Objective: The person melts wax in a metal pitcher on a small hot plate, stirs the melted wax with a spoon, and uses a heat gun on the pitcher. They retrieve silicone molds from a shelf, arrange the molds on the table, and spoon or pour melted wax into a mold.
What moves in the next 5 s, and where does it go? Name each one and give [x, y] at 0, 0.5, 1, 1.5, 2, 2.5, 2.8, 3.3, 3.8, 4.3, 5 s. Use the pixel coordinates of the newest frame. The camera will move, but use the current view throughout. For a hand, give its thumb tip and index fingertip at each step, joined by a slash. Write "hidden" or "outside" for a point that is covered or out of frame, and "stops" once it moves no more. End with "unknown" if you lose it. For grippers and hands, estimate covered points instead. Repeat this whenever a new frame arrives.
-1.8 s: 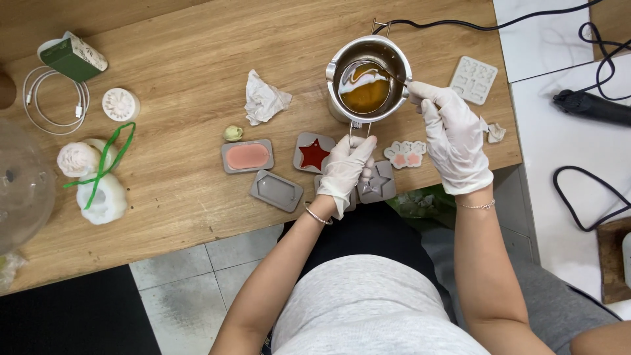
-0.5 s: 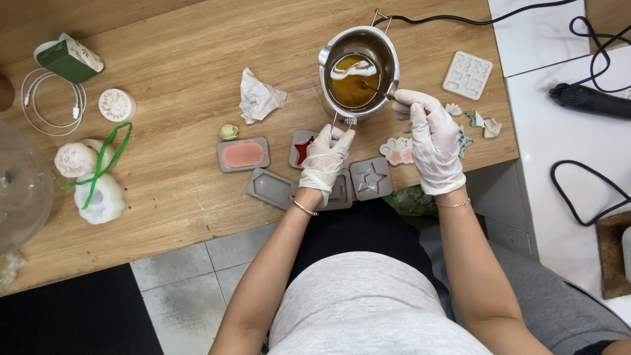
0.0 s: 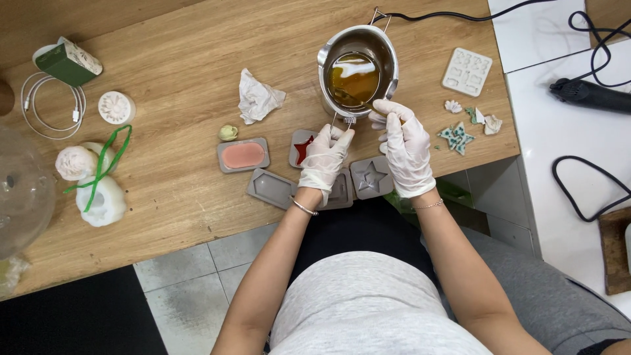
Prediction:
small gold spoon: [365, 105] [378, 92] [388, 86] [371, 95] [392, 80] [368, 107] [371, 98] [391, 80] [365, 112] [379, 92] [373, 97]
right hand: [390, 115]/[380, 104] [401, 106]/[393, 94] [414, 102]/[407, 88] [395, 113]/[388, 101] [419, 100]/[412, 87] [390, 120]/[383, 108] [392, 117]/[385, 106] [416, 99]/[409, 85] [389, 122]/[382, 112] [401, 105]/[394, 95] [399, 111]/[391, 99]

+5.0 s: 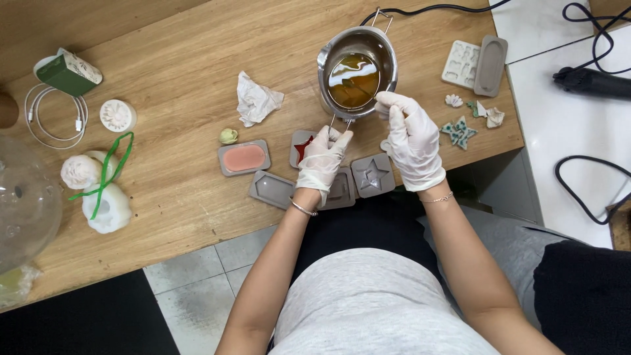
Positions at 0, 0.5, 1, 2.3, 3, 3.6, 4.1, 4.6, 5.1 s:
small gold spoon: [368, 93] [367, 88] [383, 73] [368, 105] [368, 104] [374, 100] [388, 77] [390, 82] [387, 107]
right hand: [394, 105]/[386, 94] [386, 104]/[380, 94] [404, 90]/[399, 77] [392, 115]/[385, 106] [398, 114]/[388, 104] [392, 121]/[387, 112] [410, 111]/[405, 93] [407, 114]/[404, 95] [410, 119]/[402, 115]

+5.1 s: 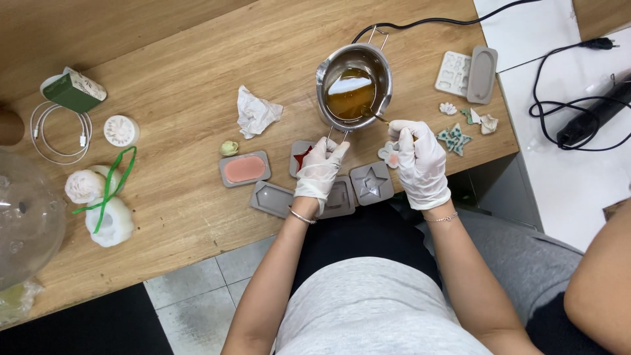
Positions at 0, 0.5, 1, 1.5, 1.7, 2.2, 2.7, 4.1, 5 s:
small gold spoon: [381, 118] [374, 115] [367, 118] [357, 122] [359, 111] [367, 123] [371, 93] [369, 123] [366, 118]
right hand: [403, 129]/[396, 125] [392, 110]/[388, 114] [384, 108]/[382, 117] [378, 111]/[371, 121] [385, 107]/[376, 114] [384, 112]/[377, 123] [396, 99]/[385, 96] [406, 122]/[386, 121] [395, 126]/[381, 120]

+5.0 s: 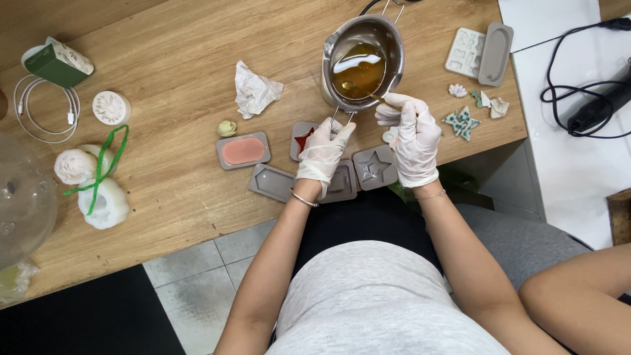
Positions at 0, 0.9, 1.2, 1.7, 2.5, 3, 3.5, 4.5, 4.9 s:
small gold spoon: [374, 96] [384, 86] [384, 87] [383, 86] [399, 121] [379, 171] [360, 172] [361, 164] [389, 163]
right hand: [405, 104]/[390, 98] [431, 82]/[407, 82] [430, 82]/[406, 83] [432, 84]/[407, 83] [460, 122]/[431, 119] [420, 164]/[400, 167] [370, 188]/[368, 178] [367, 174]/[369, 168] [417, 163]/[405, 162]

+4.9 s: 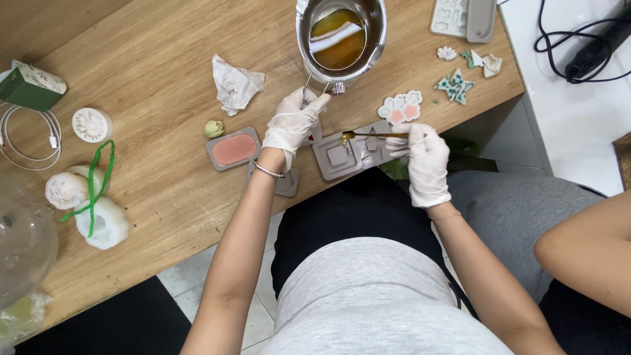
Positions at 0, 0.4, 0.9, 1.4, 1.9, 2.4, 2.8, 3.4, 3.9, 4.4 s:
small gold spoon: [377, 135] [396, 136] [379, 133] [441, 70] [385, 126] [365, 121] [382, 110] [409, 69] [355, 58] [354, 60]
gray star silicone mold: [372, 144] [372, 144] [375, 138] [421, 81] [416, 52] stops
gray square silicone mold: [337, 156] [337, 156] [337, 156] [337, 156] [337, 156] [335, 153] [343, 151] [354, 117] stops
right hand: [405, 131]/[393, 132] [436, 131]/[413, 136] [420, 124]/[398, 128] [483, 79]/[460, 78] [411, 118]/[395, 119] [394, 116]/[375, 116] [405, 108]/[385, 108] [449, 70]/[427, 72] [408, 34]/[385, 44] [401, 35]/[378, 49]

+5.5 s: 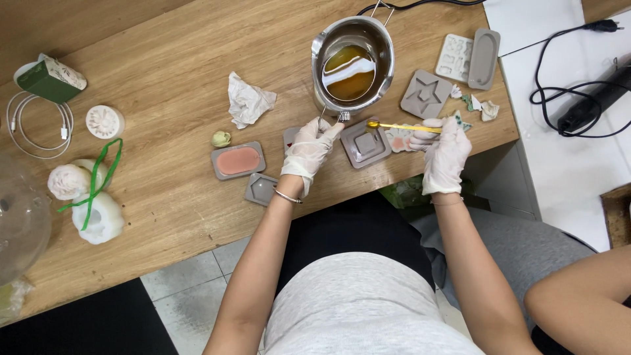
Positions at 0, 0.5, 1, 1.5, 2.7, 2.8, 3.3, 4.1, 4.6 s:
small gold spoon: [405, 126] [388, 125] [410, 122] [376, 86] [408, 122] [403, 127] [396, 128] [385, 85] [393, 88]
right hand: [455, 116]/[431, 122] [408, 111]/[403, 117] [447, 113]/[432, 112] [422, 78]/[399, 78] [454, 115]/[432, 116] [443, 120]/[423, 121] [420, 127]/[413, 124] [428, 74]/[407, 76] [444, 80]/[422, 81]

